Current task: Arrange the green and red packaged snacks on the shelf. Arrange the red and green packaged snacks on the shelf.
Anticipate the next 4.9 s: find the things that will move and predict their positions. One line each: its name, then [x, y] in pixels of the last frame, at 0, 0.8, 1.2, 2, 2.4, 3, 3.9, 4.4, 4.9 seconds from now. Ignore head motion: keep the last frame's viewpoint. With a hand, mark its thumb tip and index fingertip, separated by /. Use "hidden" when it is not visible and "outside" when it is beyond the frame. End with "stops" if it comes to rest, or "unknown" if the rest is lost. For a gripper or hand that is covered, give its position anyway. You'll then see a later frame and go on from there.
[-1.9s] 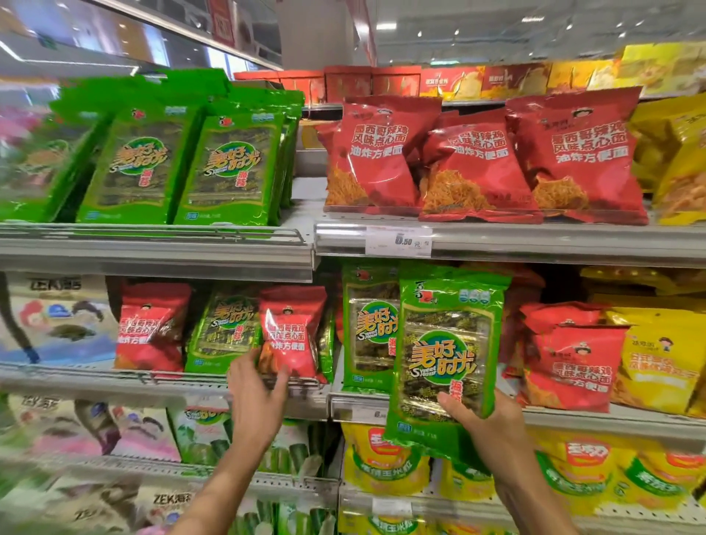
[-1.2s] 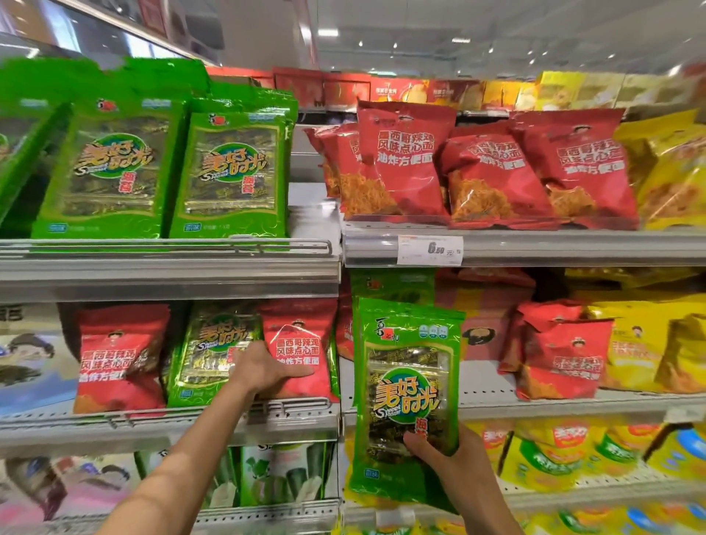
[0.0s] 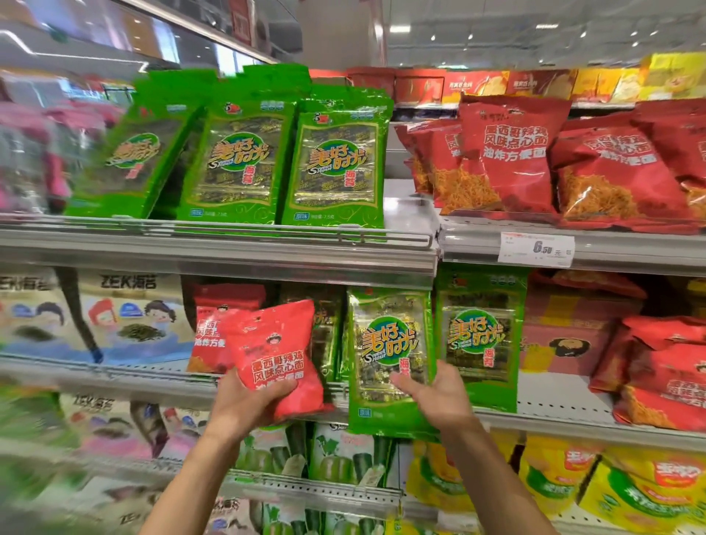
green seaweed pack: [390, 360] [373, 333] [382, 337] stops
small red noodle snack bag: [274, 359] [263, 434] [305, 410] [552, 347] [542, 353] [550, 354] [559, 360] stops
green seaweed pack: [479, 336] [479, 336] [479, 336] [479, 336] [479, 336] [479, 336] [468, 335] [382, 357] [343, 360]
small red noodle snack bag: [221, 322] [221, 322] [221, 322] [221, 322] [221, 322] [221, 322] [221, 322] [221, 322] [238, 328]
left hand: [297, 387]/[283, 369] [277, 469]/[266, 436] [327, 444]/[313, 418] [599, 377]/[558, 346] [585, 383]/[546, 353] [590, 394]/[559, 377] [382, 414]/[377, 398] [235, 371]/[225, 364] [229, 333]/[206, 324]
right hand: [387, 375]/[403, 366] [371, 345]/[402, 350] [383, 368]/[418, 347] [623, 413]/[612, 441] [618, 417]/[614, 444] [626, 414]/[620, 451] [472, 343]/[478, 325] [381, 349]/[397, 332] [341, 353]/[383, 347]

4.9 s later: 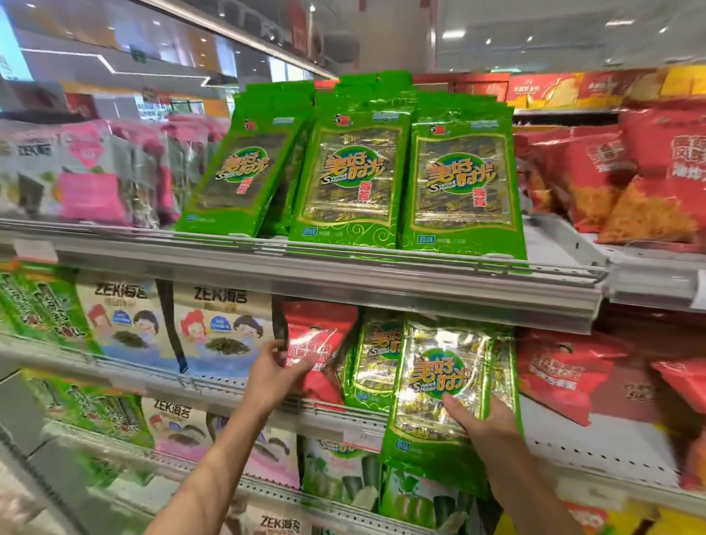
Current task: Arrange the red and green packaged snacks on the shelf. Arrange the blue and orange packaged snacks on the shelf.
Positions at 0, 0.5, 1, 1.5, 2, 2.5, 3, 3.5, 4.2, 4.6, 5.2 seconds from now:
green seaweed pack: [441, 397] [434, 401] [417, 389] [348, 349] [309, 346] [316, 348] [316, 348] [316, 348] [316, 348] hidden hidden
small red noodle snack bag: [317, 347] [323, 353] [306, 344] [246, 419] [228, 454] [317, 419] [509, 391] [596, 402] [605, 404] [605, 404] hidden
left hand: [318, 357]/[289, 343] [331, 376]/[316, 343] [320, 361]/[300, 338] [256, 445]/[235, 421] [233, 487]/[212, 451] [336, 448]/[312, 420] [551, 429]/[499, 386] [640, 430]/[573, 394] [610, 433]/[557, 408] outside unknown
right hand: [444, 391]/[482, 384] [437, 390]/[475, 386] [419, 382]/[466, 378] [347, 329]/[384, 327] [307, 341]/[334, 349] [387, 366]/[391, 381] [611, 464]/[616, 513] [685, 480]/[659, 512] [703, 491]/[692, 522] outside unknown

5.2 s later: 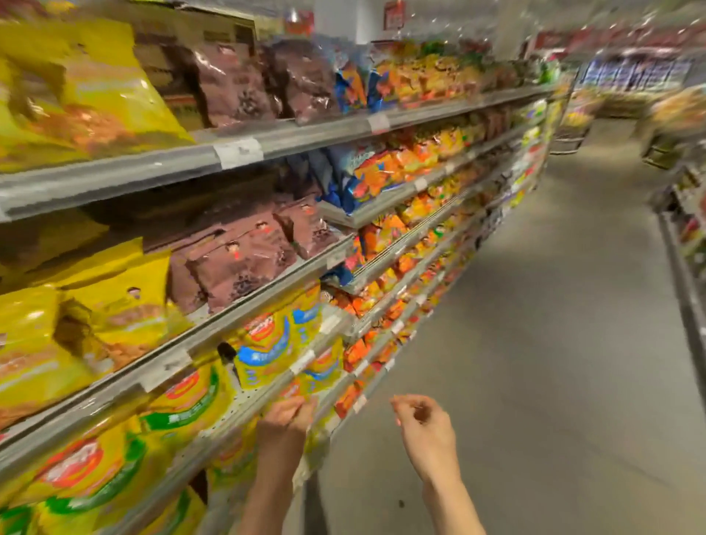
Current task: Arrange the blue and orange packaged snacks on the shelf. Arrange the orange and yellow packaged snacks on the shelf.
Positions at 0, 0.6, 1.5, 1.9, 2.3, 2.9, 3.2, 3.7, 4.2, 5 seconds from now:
blue potato chip bag: hidden hidden [398, 219] [398, 219] [394, 223] [396, 221] [405, 216] [433, 207] [438, 214] [402, 226]
orange potato stick bag: hidden hidden [376, 236] [376, 236] [377, 235] [381, 232] [383, 232] [399, 216] stops
left hand: [309, 407]/[308, 401] [407, 289]/[404, 291] [396, 240]/[392, 242] [389, 228]/[375, 233] [387, 230]/[365, 238] [382, 231]/[376, 234] [387, 227]/[371, 236] [400, 217]/[385, 215] [397, 225]/[384, 226] [384, 262]/[377, 257]
right hand: [397, 401]/[395, 405] [464, 285]/[463, 290] [419, 225]/[421, 227] [400, 227]/[397, 224] [387, 227]/[379, 225] [384, 223]/[385, 221] [396, 213]/[397, 212] [429, 216]/[432, 214] [437, 223]/[436, 221] [398, 230]/[394, 227]

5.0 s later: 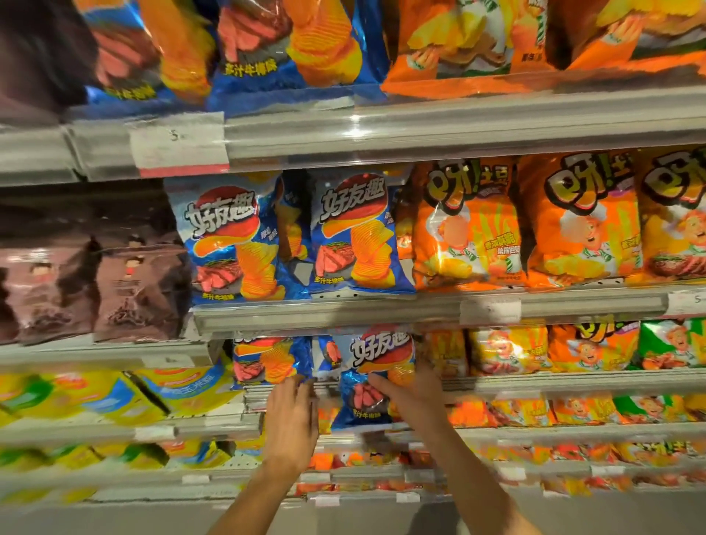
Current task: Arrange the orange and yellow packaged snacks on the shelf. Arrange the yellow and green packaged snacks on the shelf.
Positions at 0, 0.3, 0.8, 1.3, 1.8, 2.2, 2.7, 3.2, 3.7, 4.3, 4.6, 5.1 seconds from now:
blue potato chip bag: [375, 377] [344, 355] [347, 354] [330, 357] stops
yellow potato stick bag: [509, 350] [509, 350] [509, 350] [509, 350] [509, 350] [509, 350] [508, 349] [510, 348] [533, 344] [601, 340] [604, 343] [607, 344]
orange potato stick bag: [592, 345] [592, 345] [592, 345] [592, 345] [592, 345] [592, 345] [590, 343] [590, 342] [662, 349] outside outside [622, 391]
left hand: [311, 410]/[309, 392] [308, 408]/[293, 372] [313, 409]/[295, 372] [379, 411]/[369, 400] [510, 385]/[504, 385] [524, 356]/[500, 346] [528, 341]/[480, 333] [534, 346]/[494, 335] [556, 343]/[506, 338] [604, 336]/[581, 331] [624, 356]/[578, 326] [531, 380]/[523, 362]
right hand: [369, 378]/[382, 362] [342, 337]/[360, 332] [329, 354]/[371, 335] [419, 382]/[425, 376] [600, 389]/[607, 392] [614, 358]/[634, 340] [587, 346]/[603, 310] [586, 342]/[595, 323] [651, 341]/[667, 337] outside outside [634, 423]/[631, 396]

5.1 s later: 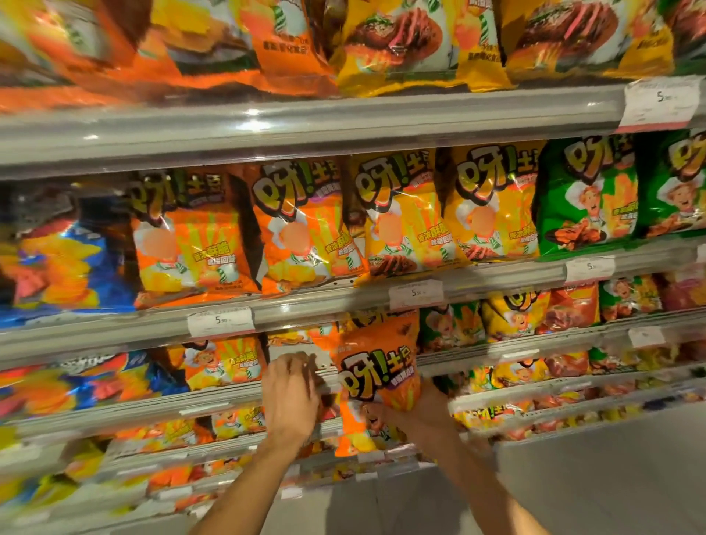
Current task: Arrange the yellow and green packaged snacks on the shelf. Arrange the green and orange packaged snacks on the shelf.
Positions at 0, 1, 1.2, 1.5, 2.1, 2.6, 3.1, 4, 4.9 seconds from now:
orange potato stick bag: [373, 381] [299, 350] stops
green potato stick bag: [452, 327] [452, 327] [452, 327] [452, 327] [452, 327] [462, 325] [454, 325] [449, 325] [527, 314]
yellow potato stick bag: [514, 313] [514, 313] [514, 313] [514, 313] [514, 313] [522, 314] [520, 315] [526, 313] [637, 324]
left hand: [307, 378]/[306, 361] [267, 425]/[245, 374] [267, 420]/[246, 372] [287, 405]/[265, 378] [449, 361]/[432, 348] [476, 330]/[430, 323] [463, 332]/[442, 323] [461, 328]/[410, 315] [533, 313]/[512, 323]
right hand: [365, 411]/[386, 383] [289, 341]/[317, 329] [292, 353]/[322, 337] [327, 376]/[341, 348] [515, 346]/[521, 342] [519, 318]/[528, 305] [513, 314]/[518, 306] [511, 307]/[532, 302] [616, 337]/[631, 322]

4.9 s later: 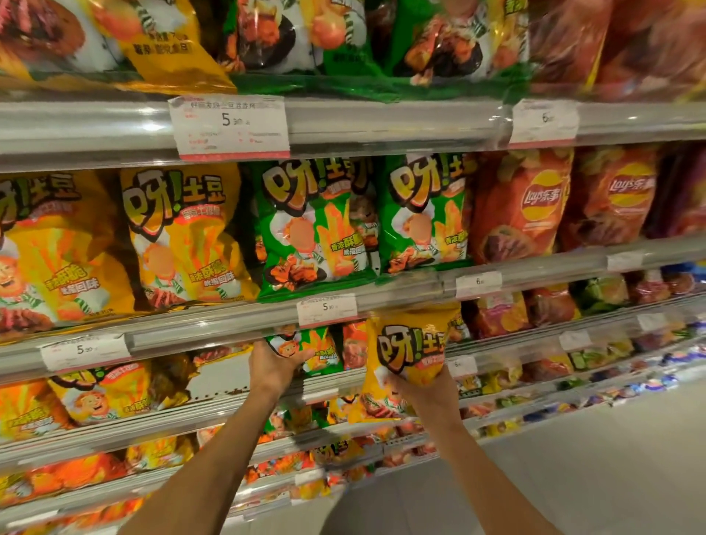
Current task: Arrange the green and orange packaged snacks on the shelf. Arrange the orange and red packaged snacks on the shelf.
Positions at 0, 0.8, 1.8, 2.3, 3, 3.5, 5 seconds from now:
yellow potato stick bag: [408, 362] [318, 385] [209, 372] [217, 371] [223, 372] stops
red Lay's chip bag: [355, 344] [355, 344] [355, 344] [355, 344] [355, 344] [375, 340] [423, 329]
green potato stick bag: [439, 325] [439, 325] [439, 325] [439, 325] [439, 325] [439, 325] [510, 332]
left hand: [312, 351]/[290, 362] [247, 375]/[242, 366] [183, 445]/[178, 395] [193, 440]/[183, 395] [351, 387]/[345, 375] [386, 342]/[354, 334] [437, 328]/[414, 316]
right hand: [383, 377]/[414, 356] [299, 407]/[324, 374] [186, 359]/[247, 337] [197, 375]/[257, 346] [409, 365]/[412, 355] [440, 326]/[461, 311] [501, 336]/[511, 336]

